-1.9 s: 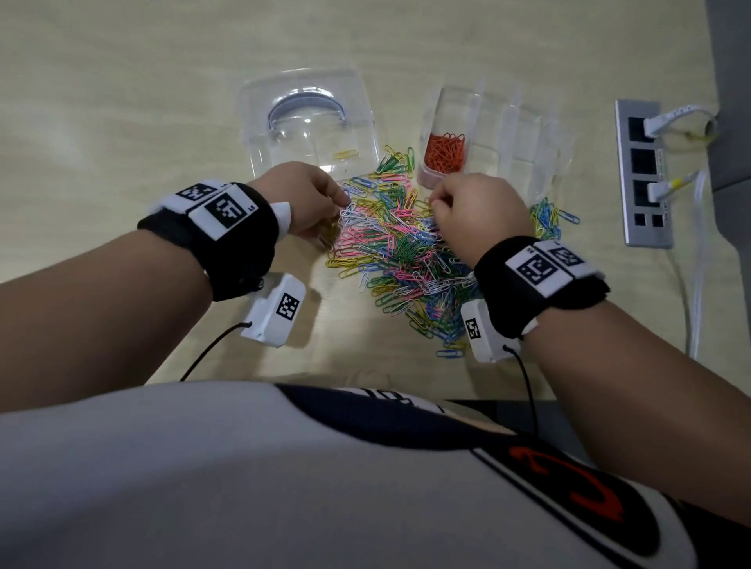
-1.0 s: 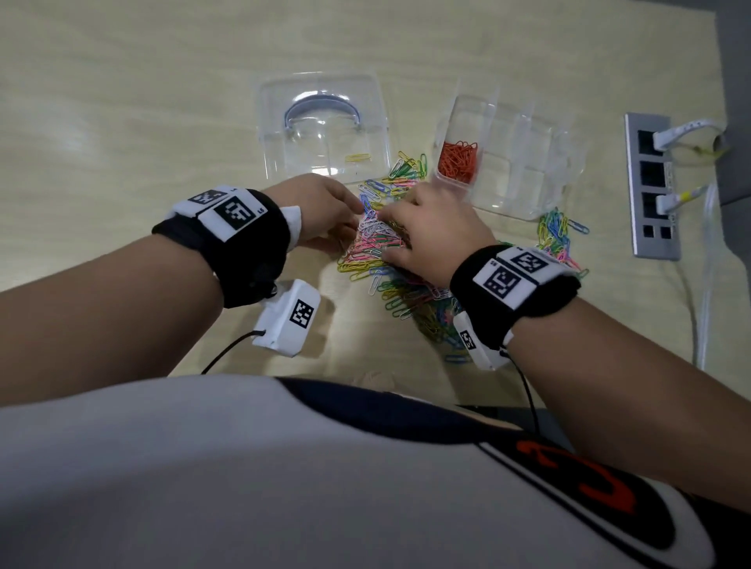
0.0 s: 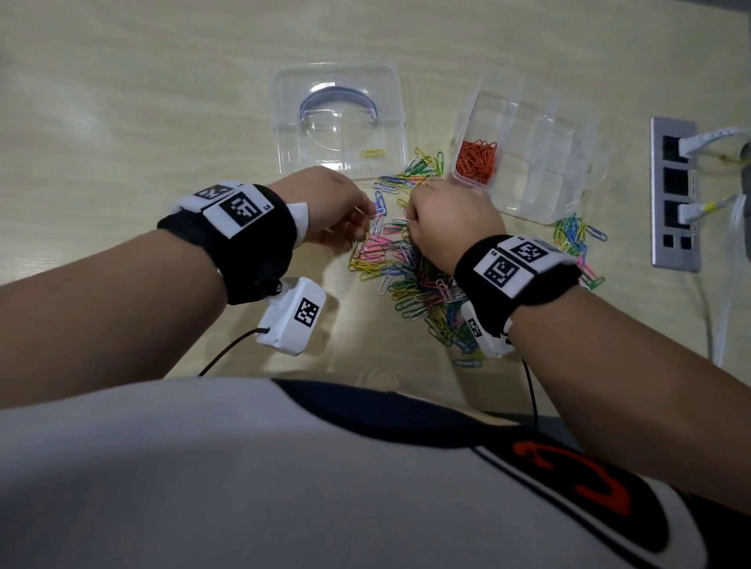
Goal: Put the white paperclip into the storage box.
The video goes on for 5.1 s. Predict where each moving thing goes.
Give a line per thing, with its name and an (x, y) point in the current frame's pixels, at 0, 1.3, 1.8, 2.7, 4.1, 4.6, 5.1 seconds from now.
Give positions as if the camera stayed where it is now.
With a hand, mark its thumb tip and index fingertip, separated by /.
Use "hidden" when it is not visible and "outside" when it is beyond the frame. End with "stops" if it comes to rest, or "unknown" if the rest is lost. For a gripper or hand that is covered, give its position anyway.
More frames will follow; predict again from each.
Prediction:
bunch of white paperclips: hidden (346, 218) (311, 225) (304, 211) (351, 233) (349, 237) (339, 235)
left hand: (363, 203)/(375, 214) (362, 178)/(371, 204) (334, 213)/(340, 213) (329, 191)/(331, 190) (384, 208)/(383, 221) (385, 221)/(384, 224) (372, 228)/(369, 225)
right hand: (415, 210)/(412, 208) (356, 203)/(358, 202) (371, 206)/(370, 206) (379, 211)/(373, 214) (398, 190)/(407, 206) (403, 196)/(389, 198) (430, 201)/(432, 209)

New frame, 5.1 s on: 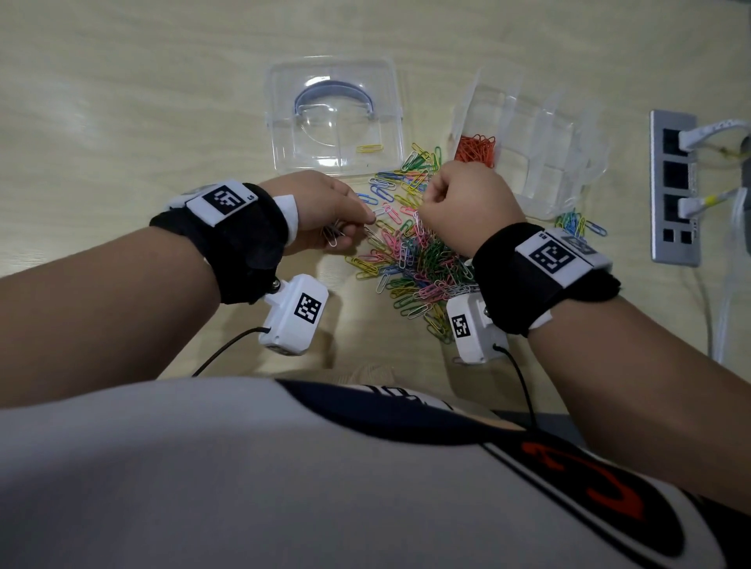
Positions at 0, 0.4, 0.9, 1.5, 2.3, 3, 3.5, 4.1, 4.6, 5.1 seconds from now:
bunch of white paperclips: (334, 232) (350, 231) (324, 229) (331, 215) (338, 216) (339, 235) (340, 237) (347, 233) (351, 234) (350, 226)
left hand: (369, 226)/(366, 222) (378, 198)/(384, 212) (360, 191)/(361, 208) (350, 178)/(365, 202) (360, 176)/(369, 199) (365, 205)/(376, 227) (366, 206)/(378, 230) (374, 192)/(385, 226) (376, 199)/(386, 224) (374, 196)/(383, 217)
right hand: (428, 197)/(429, 205) (377, 194)/(375, 203) (401, 184)/(394, 182) (417, 183)/(404, 181) (379, 171)/(374, 184) (418, 182)/(412, 178) (399, 191)/(401, 185) (410, 196)/(414, 195) (424, 184)/(432, 170) (445, 150)/(441, 167)

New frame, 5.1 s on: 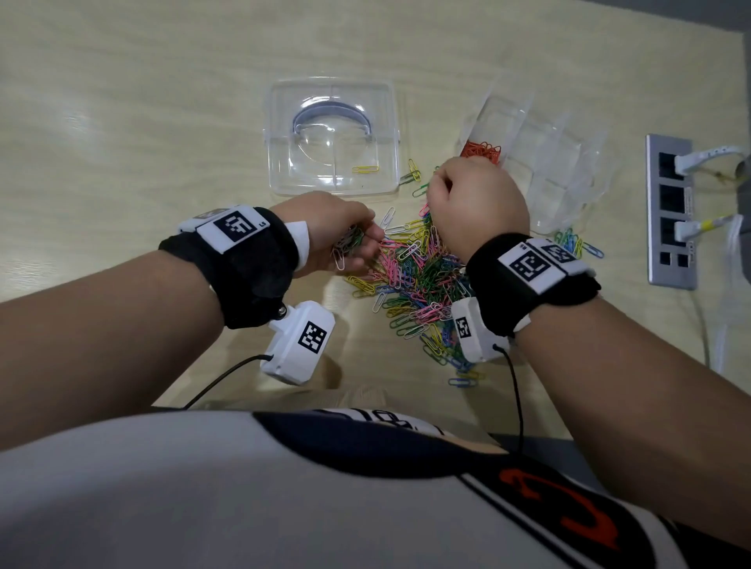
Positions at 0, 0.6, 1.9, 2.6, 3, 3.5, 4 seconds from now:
bunch of white paperclips: (347, 245) (331, 243) (355, 246) (359, 249) (339, 254) (360, 257) (351, 255)
left hand: (373, 215)/(381, 236) (353, 212)/(364, 234) (377, 201)/(389, 230) (386, 214)/(394, 235) (354, 233)/(369, 241) (390, 228)/(393, 244) (374, 227)/(384, 241)
right hand: (444, 172)/(439, 188) (396, 210)/(392, 203) (391, 228)/(382, 218) (409, 222)/(400, 214) (413, 237)/(409, 237) (409, 233)/(402, 232) (426, 221)/(430, 203)

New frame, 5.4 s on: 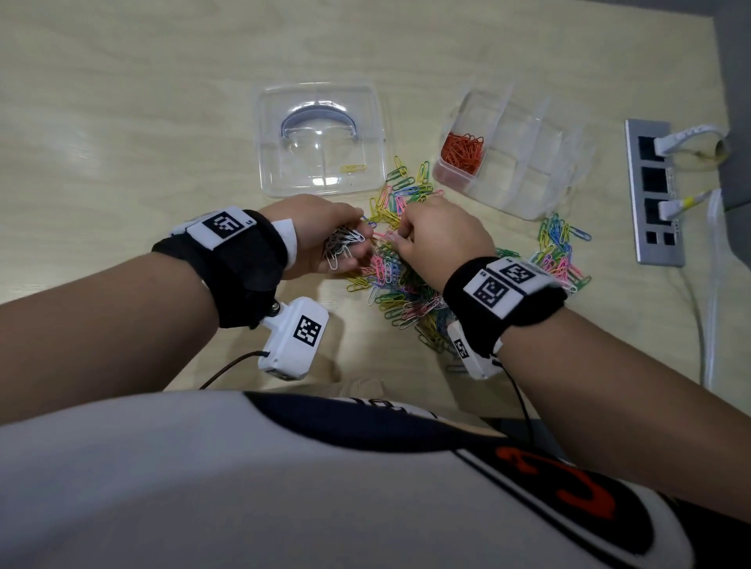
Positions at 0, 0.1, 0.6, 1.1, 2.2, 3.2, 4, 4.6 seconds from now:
bunch of white paperclips: (341, 245) (340, 243) (347, 250) (344, 246) (361, 235) (354, 248) (361, 235) (355, 232)
left hand: (361, 212)/(370, 232) (359, 211)/(367, 231) (370, 212)/(376, 233) (350, 184)/(375, 235) (370, 187)/(392, 225) (366, 182)/(385, 223) (371, 190)/(388, 221) (358, 174)/(381, 221)
right hand: (397, 232)/(403, 232) (406, 227)/(404, 231) (381, 222)/(377, 223) (401, 235)/(397, 234) (402, 214)/(405, 217) (364, 242)/(355, 232) (382, 196)/(379, 191) (366, 245)/(369, 244)

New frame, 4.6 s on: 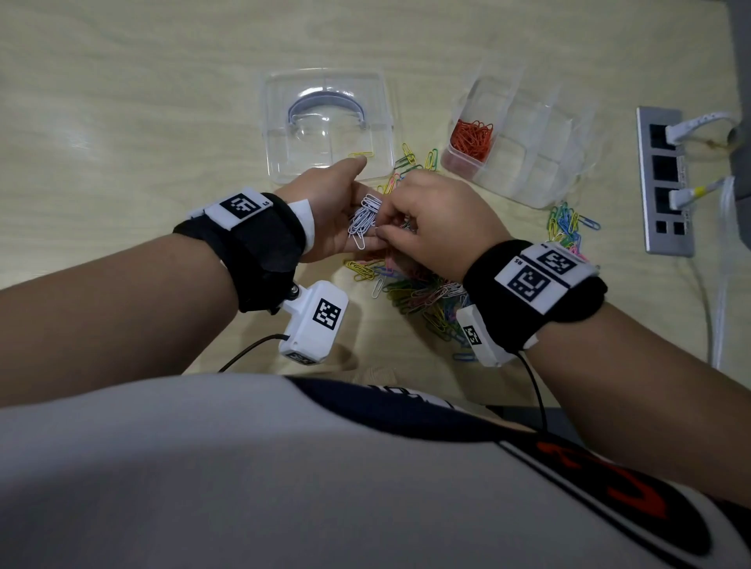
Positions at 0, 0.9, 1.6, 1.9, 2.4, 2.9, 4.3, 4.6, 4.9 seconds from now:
bunch of white paperclips: (364, 219) (347, 235) (340, 243) (346, 239) (355, 257) (362, 245) (398, 264) (405, 264) (413, 264)
left hand: (366, 160)/(390, 208) (364, 203)/(374, 218) (360, 200)/(369, 229) (339, 160)/(379, 230) (356, 178)/(384, 247) (366, 176)/(392, 235) (418, 193)/(431, 259) (424, 195)/(438, 260) (437, 209)/(441, 253)
right hand: (375, 231)/(377, 231) (408, 226)/(406, 224) (384, 265)/(376, 264) (392, 291)/(394, 285) (384, 250)/(394, 252) (454, 323)/(477, 314) (469, 240)/(464, 240) (482, 241)/(473, 217) (465, 232)/(456, 218)

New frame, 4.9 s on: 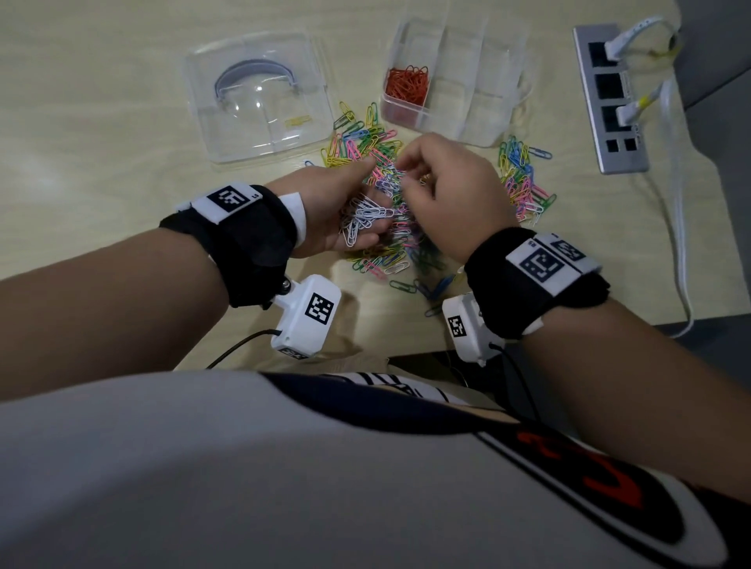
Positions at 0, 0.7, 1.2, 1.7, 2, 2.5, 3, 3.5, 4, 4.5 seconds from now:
bunch of white paperclips: (364, 218) (340, 214) (343, 208) (343, 207) (350, 207) (340, 213) (336, 210) (334, 207) (347, 205) (348, 205)
white paperclip: hidden hidden (386, 192) (385, 169) (356, 183) hidden hidden hidden hidden hidden
left hand: (377, 158)/(389, 202) (359, 184)/(366, 203) (355, 164)/(369, 193) (347, 147)/(372, 197) (357, 153)/(373, 187) (355, 200)/(368, 195) (350, 197)/(365, 193) (352, 188)/(361, 193) (358, 163)/(372, 190) (367, 167)/(372, 181)
right hand: (408, 176)/(397, 163) (394, 180)/(395, 182) (383, 189)/(386, 181) (400, 167)/(394, 166) (363, 177)/(365, 177) (403, 163)/(395, 162) (403, 154)/(404, 160) (395, 185)/(400, 185) (386, 170)/(377, 158) (373, 177)/(367, 162)

